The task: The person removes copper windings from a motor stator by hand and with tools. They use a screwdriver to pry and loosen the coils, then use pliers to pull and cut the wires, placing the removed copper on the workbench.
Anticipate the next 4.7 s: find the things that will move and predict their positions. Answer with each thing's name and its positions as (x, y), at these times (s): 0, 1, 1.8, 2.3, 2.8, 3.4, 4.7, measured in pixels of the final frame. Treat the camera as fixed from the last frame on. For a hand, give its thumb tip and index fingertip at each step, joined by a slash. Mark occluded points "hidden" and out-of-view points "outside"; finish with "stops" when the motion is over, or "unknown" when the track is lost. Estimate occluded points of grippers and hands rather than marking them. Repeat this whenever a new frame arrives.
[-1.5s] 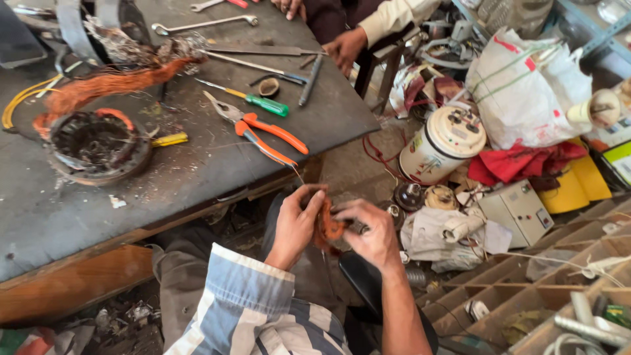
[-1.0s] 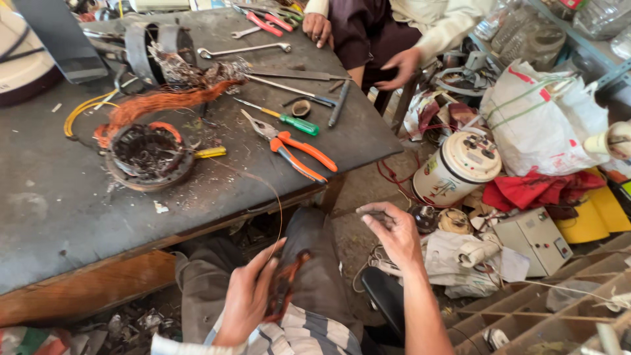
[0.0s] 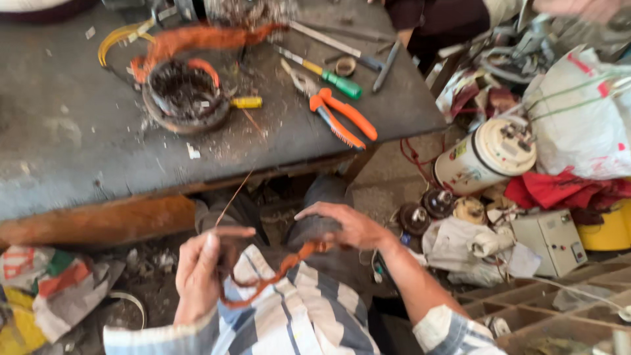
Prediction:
twisted copper wire loop: (276, 271) (315, 220) hidden hidden (292, 236) (292, 233) (314, 236)
left hand: (213, 236)/(247, 233) (269, 253)/(276, 237) unknown
right hand: (320, 248)/(301, 220) (388, 171)/(378, 175) (460, 154)/(446, 151) outside/(554, 146) outside/(554, 148) outside/(594, 156) unknown

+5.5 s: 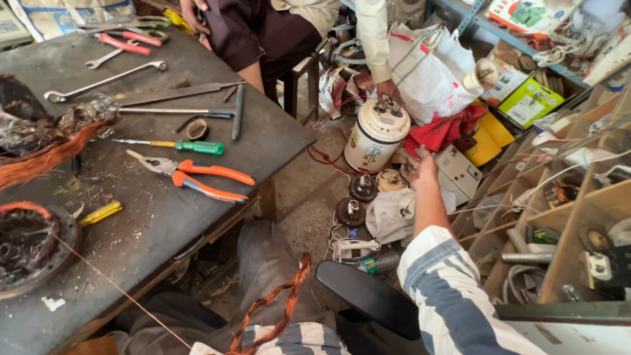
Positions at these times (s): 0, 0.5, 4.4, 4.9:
right hand: (422, 127)/(411, 133) (397, 125)/(386, 132) (185, 303)/(176, 305) (195, 322)/(185, 328)

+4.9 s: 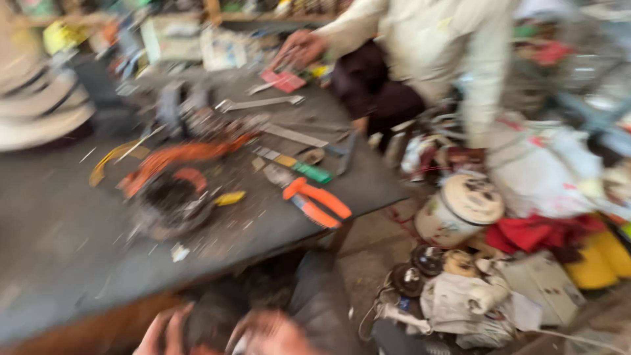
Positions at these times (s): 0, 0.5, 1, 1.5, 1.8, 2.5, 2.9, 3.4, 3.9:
twisted copper wire loop: hidden hidden (7, 98) (80, 155) (75, 167) stops
round motor stator: (170, 202) (170, 202) (170, 202) (170, 202) (170, 202) (178, 204) (168, 221) (152, 240) (143, 244)
thick copper wire bundle: (182, 153) (182, 153) (182, 153) (203, 149) (194, 136) (189, 146) stops
right hand: (247, 320)/(237, 322) (353, 228)/(346, 222) (471, 204)/(465, 198) (323, 214)/(329, 183) (296, 194)/(292, 169) (207, 198)/(209, 173) (220, 220)/(207, 187) (204, 244)/(202, 194) (197, 245)/(197, 198)

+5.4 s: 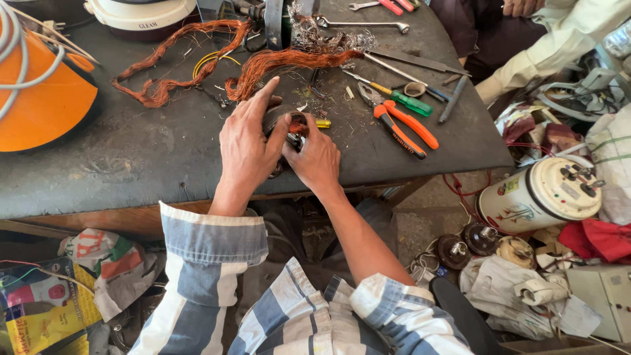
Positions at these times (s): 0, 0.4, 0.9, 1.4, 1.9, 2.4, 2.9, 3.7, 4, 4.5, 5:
round motor stator: (281, 138) (284, 139) (296, 131) (295, 132) (296, 135) (283, 134) (273, 133) (271, 134) (267, 132) (285, 142) (285, 138)
left hand: (286, 117)/(274, 77) (290, 109)/(277, 68) (308, 88)/(302, 73) (312, 93)/(309, 64) (309, 93)/(304, 57) (302, 95)/(294, 54) (290, 99)/(287, 55) (291, 106)/(292, 61) (286, 99)/(287, 61) (317, 119)/(312, 80) (317, 116)/(311, 82)
right hand: (283, 141)/(299, 118) (337, 145)/(344, 115) (585, 235)/outside (462, 185)/(472, 163) (302, 135)/(319, 130) (304, 133)/(316, 128) (307, 133)/(313, 130) (306, 141)/(311, 139) (315, 133)/(315, 130) (345, 95)/(348, 78) outside

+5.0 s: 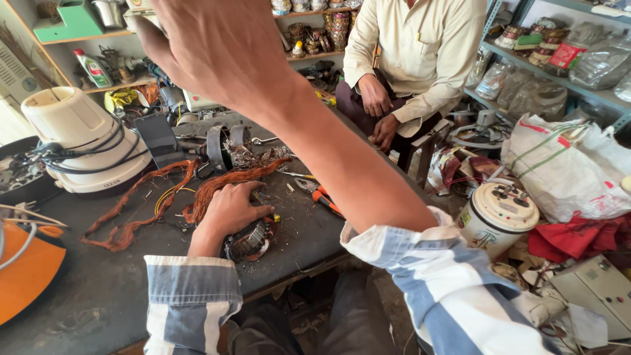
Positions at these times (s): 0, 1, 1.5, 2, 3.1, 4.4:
round motor stator: (249, 238) (223, 241) (226, 243) (225, 240) (227, 241) (236, 240)
left hand: (272, 211)/(261, 185) (244, 211)/(235, 186) (246, 214)/(238, 189) (249, 213)/(238, 188) (249, 212)/(242, 189) (256, 211)/(244, 187)
right hand: (152, 25)/outside (531, 223)/(523, 215) (513, 230)/(496, 217) (530, 240)/(512, 227) (526, 241)/(501, 225) (458, 180)/(444, 165)

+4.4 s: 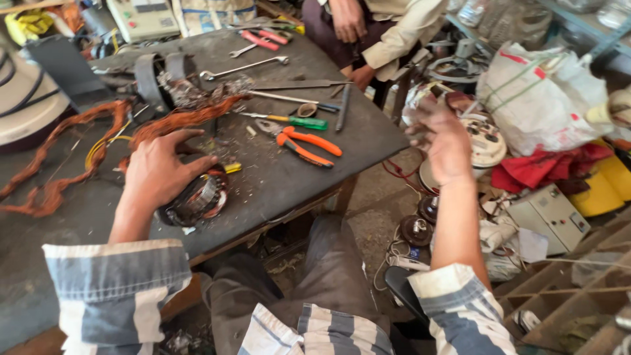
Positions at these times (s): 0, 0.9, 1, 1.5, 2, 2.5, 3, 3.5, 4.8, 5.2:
round motor stator: (195, 193) (194, 200) (193, 201) (163, 201) (163, 215) (176, 211) (179, 209) (182, 211) (183, 203) (182, 202)
yellow-handled screwdriver: (231, 169) (237, 168) (245, 169) (242, 173) (237, 176) (228, 176) stops
thick copper wire bundle: (180, 119) (180, 119) (180, 119) (180, 119) (180, 119) (180, 119) (163, 138) (162, 125) (169, 138) (169, 138)
dark metal motor housing: (166, 79) (166, 79) (166, 79) (166, 79) (166, 79) (166, 79) (166, 92) (174, 79) (165, 88) (165, 88)
tangle of silvery insulation scraps: (207, 97) (207, 97) (207, 97) (207, 97) (207, 97) (207, 97) (216, 118) (174, 119) stops
left hand: (214, 161)/(198, 133) (199, 170)/(181, 139) (196, 171)/(178, 141) (143, 172)/(138, 150) (167, 207)/(125, 176) (188, 209)/(149, 178) (192, 206)/(158, 175) (192, 209)/(161, 179) (186, 184)/(157, 155) (170, 163)/(157, 144)
right hand: (436, 117)/(421, 100) (258, 171)/(249, 156) (265, 170)/(257, 156) (262, 179)/(258, 168) (259, 182)/(253, 167) (213, 130)/(208, 83) (199, 142)/(184, 122) (203, 119)/(171, 92) (237, 156)/(234, 137) (255, 175)/(254, 159)

